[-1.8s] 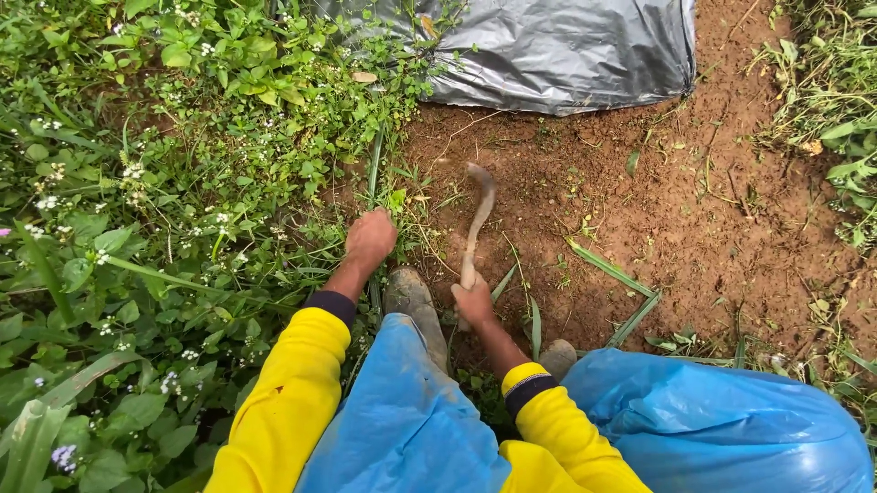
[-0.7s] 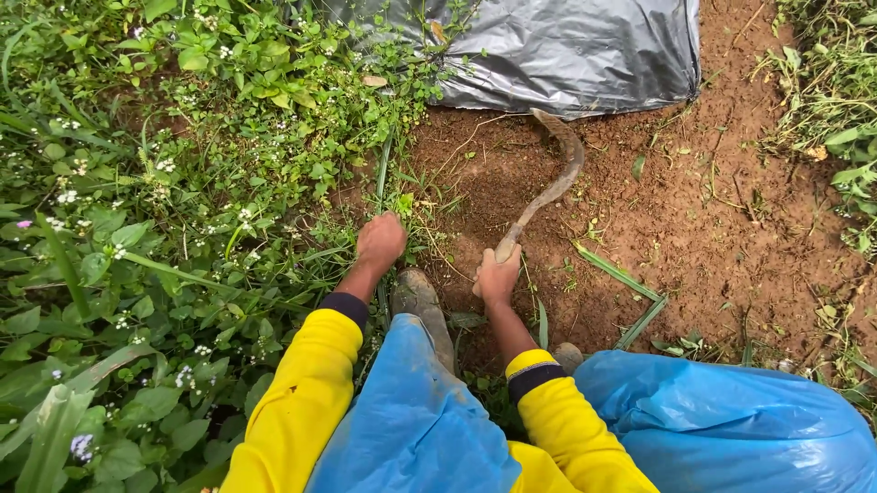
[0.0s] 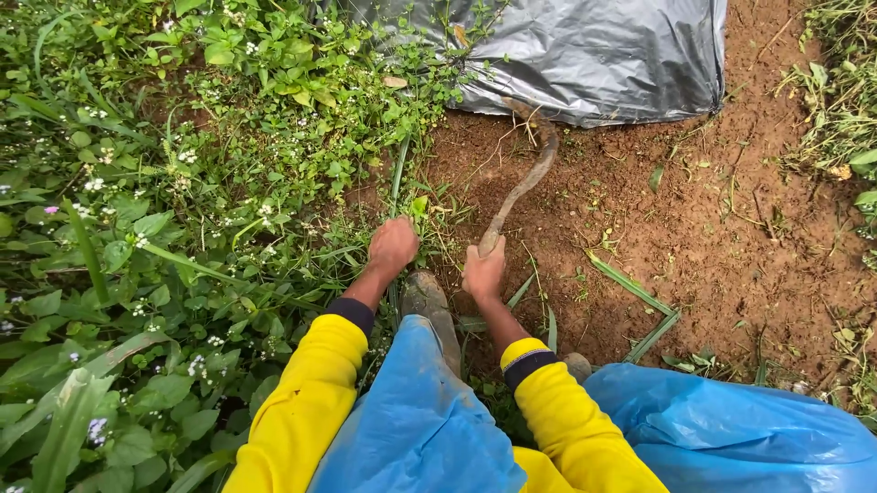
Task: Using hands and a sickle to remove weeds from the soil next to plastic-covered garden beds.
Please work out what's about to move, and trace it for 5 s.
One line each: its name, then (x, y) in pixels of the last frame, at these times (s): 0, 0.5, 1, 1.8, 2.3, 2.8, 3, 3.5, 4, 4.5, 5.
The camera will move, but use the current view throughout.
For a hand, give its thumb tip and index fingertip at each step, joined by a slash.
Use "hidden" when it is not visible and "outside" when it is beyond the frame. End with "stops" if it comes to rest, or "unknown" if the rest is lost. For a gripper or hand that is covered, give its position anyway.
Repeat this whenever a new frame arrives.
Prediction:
curved sickle with wooden handle: (518, 194) (502, 205) (477, 238) (476, 226) (481, 226) (485, 229) (489, 246) (483, 251) (471, 252) (476, 239) (470, 270)
left hand: (412, 229)/(407, 246) (407, 242)/(403, 246) (412, 240)/(410, 216) (424, 253)/(428, 230) (422, 259)/(427, 246) (428, 263)/(427, 246) (429, 262)/(427, 245) (433, 260)/(428, 242) (436, 254)/(429, 220) (438, 251)/(435, 206) (440, 255)/(438, 211)
right hand: (477, 249)/(485, 239) (481, 253)/(491, 258) (471, 285)/(482, 290) (463, 267)/(469, 271) (470, 274)/(479, 278) (477, 273)/(488, 270) (479, 293)/(493, 287) (473, 300)/(489, 291) (464, 299)/(474, 297) (464, 287)/(471, 291) (465, 318)/(472, 318)

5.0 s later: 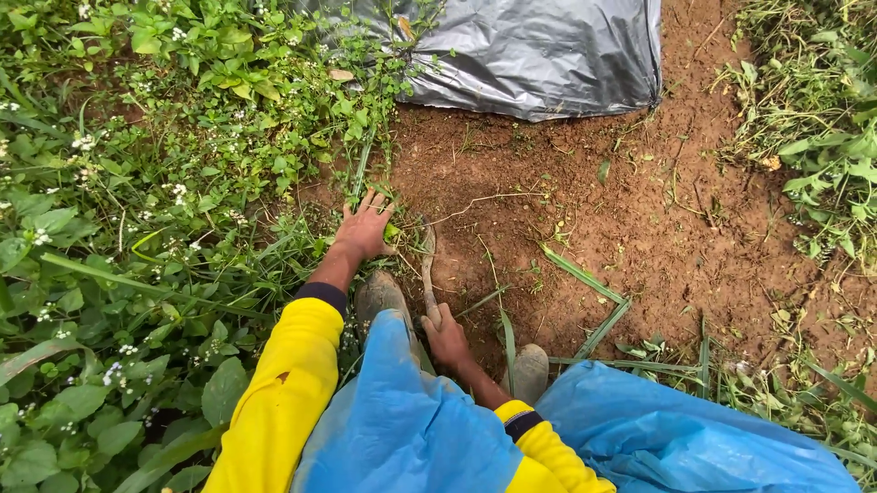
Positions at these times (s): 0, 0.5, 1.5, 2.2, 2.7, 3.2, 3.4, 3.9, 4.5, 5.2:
curved sickle with wooden handle: (428, 268) (449, 241) (530, 233) (439, 226) (423, 238) (423, 251) (444, 266) (439, 263) (462, 257) (441, 245)
left hand: (397, 253)/(394, 209) (398, 259)/(393, 221) (365, 224)/(376, 202) (322, 259)/(299, 236) (349, 261)/(302, 225) stops
right hand: (423, 317)/(432, 316) (430, 292)/(440, 294) (493, 274)/(495, 276) (428, 273)/(438, 280) (425, 287)/(437, 288) (429, 296)/(441, 298) (455, 312)/(467, 316) (466, 314)/(476, 313) (492, 298)/(500, 294) (457, 290)/(469, 288)

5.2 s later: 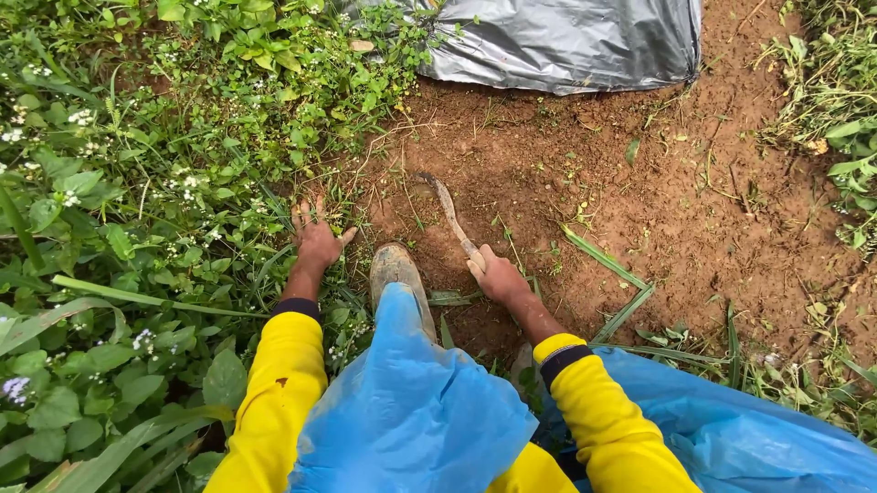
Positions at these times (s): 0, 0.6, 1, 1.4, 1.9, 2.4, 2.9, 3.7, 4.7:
curved sickle with wooden handle: (452, 219) (455, 224) (470, 228) (464, 181) (496, 141) (531, 139) (528, 137) (527, 133) (529, 140)
left hand: (355, 231)/(319, 201) (355, 231)/(318, 200) (356, 228)/(320, 200) (352, 236)/(325, 225) (415, 63)/(400, 40) (470, 105)/(466, 106) (421, 115)/(430, 102) (405, 63)/(427, 43) (384, 36)/(394, 11)
right hand: (467, 265)/(479, 264) (470, 273)/(483, 271) (491, 274)/(503, 273) (451, 230)/(458, 233) (524, 183)/(528, 191) (564, 185)/(563, 175) (567, 182)/(577, 190) (569, 176)/(581, 187) (576, 176)/(581, 188)

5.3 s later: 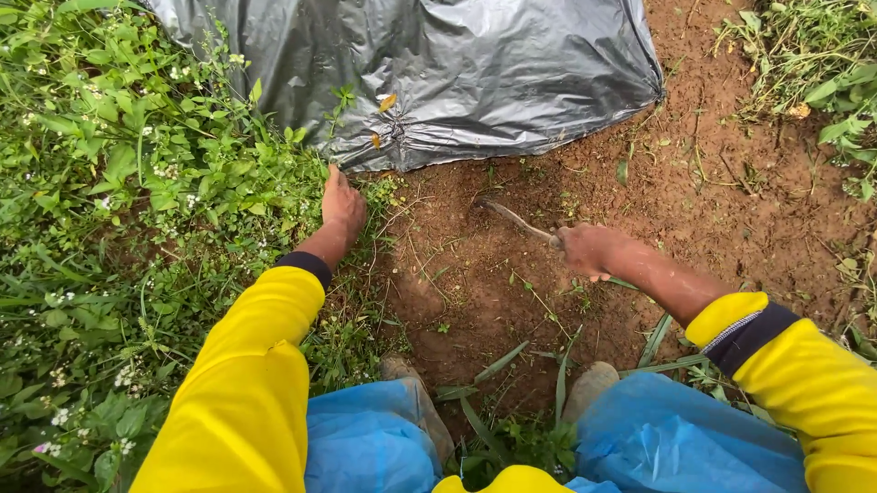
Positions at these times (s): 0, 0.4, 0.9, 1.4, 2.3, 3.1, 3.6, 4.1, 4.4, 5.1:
curved sickle with wooden handle: (521, 223) (499, 223) (433, 233) (443, 241) (429, 265) (433, 247) (432, 284) (430, 271) (426, 267) (413, 271)
left hand: (361, 211)/(341, 208) (364, 235)/(352, 225) (354, 233)/(341, 235) (350, 237)/(333, 240) (326, 262)/(317, 254) (322, 265)/(315, 259) (317, 263)/(313, 254) (319, 266)/(319, 257) (320, 265)/(316, 256) (379, 247)/(379, 215)
right hand: (565, 259)/(569, 251) (514, 261)/(527, 272) (420, 257)/(417, 272) (429, 267)/(433, 281) (415, 298)/(421, 310) (424, 275)/(422, 285) (420, 316)/(424, 326) (418, 304)/(426, 313) (417, 301)/(423, 308) (402, 303)/(408, 316)

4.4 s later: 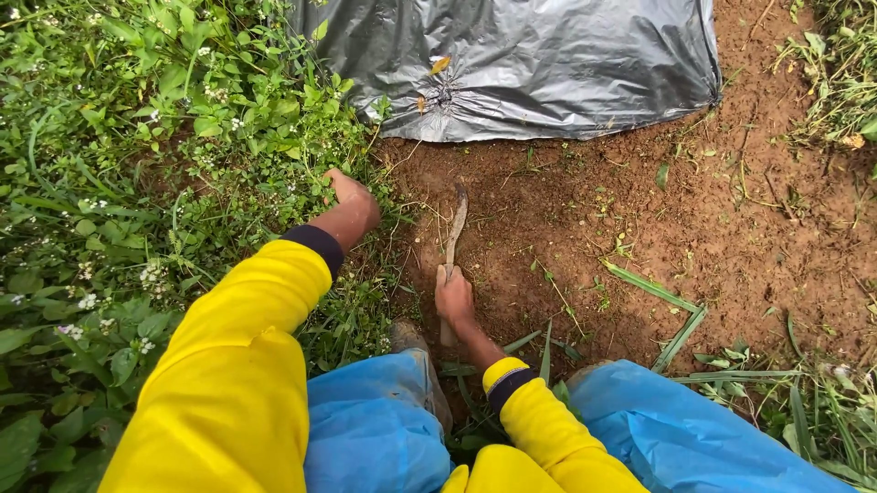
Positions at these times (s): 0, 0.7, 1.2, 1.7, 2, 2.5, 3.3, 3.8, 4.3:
curved sickle with wooden handle: (454, 237) (439, 240) (433, 222) (424, 221) (432, 214) (436, 225) (435, 227) stops
left hand: (351, 217)/(347, 208) (411, 209)/(415, 177) (366, 198)/(359, 180) (356, 199)/(350, 185) (358, 197)/(351, 190) (353, 196)/(346, 192) (349, 206)/(344, 193) (353, 208)/(350, 191) (356, 209)/(352, 192)
right hand: (441, 268)/(443, 278) (425, 269)/(428, 285) (416, 248)/(419, 263) (408, 248)/(412, 266) (412, 244)/(419, 257) (420, 252)/(425, 264) (424, 253)/(426, 267) (421, 264)/(425, 277) (421, 269)/(421, 280)

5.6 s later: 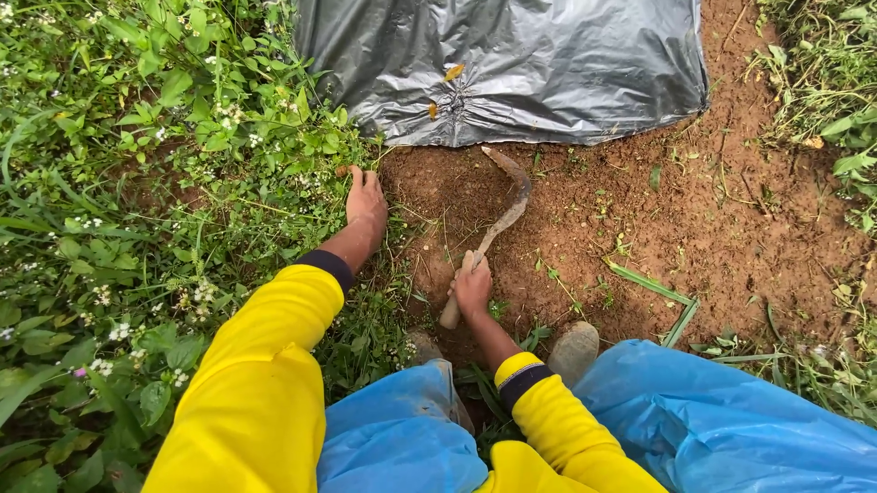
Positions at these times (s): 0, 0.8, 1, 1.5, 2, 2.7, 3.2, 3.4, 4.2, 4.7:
curved sickle with wooden handle: (499, 226) (447, 259) (492, 234) (454, 259) (438, 254) (473, 208) (451, 205) (439, 199) (444, 164) (429, 182)
left hand: (373, 221)/(368, 203) (377, 221)/(369, 202) (377, 220)/(369, 202) (376, 217)/(367, 202) (370, 224)/(363, 207) (386, 197)/(392, 163) (372, 188)/(341, 156) (370, 193)/(337, 172) (351, 184)/(332, 178) (343, 182)/(331, 181)
right hand: (468, 255)/(464, 269) (444, 292)/(448, 304) (467, 270)/(465, 280) (452, 297)/(454, 307) (431, 296)/(435, 289) (450, 270)/(457, 271) (438, 262)/(448, 256) (434, 259)/(442, 257) (424, 226)/(430, 222) (423, 245)/(429, 243)

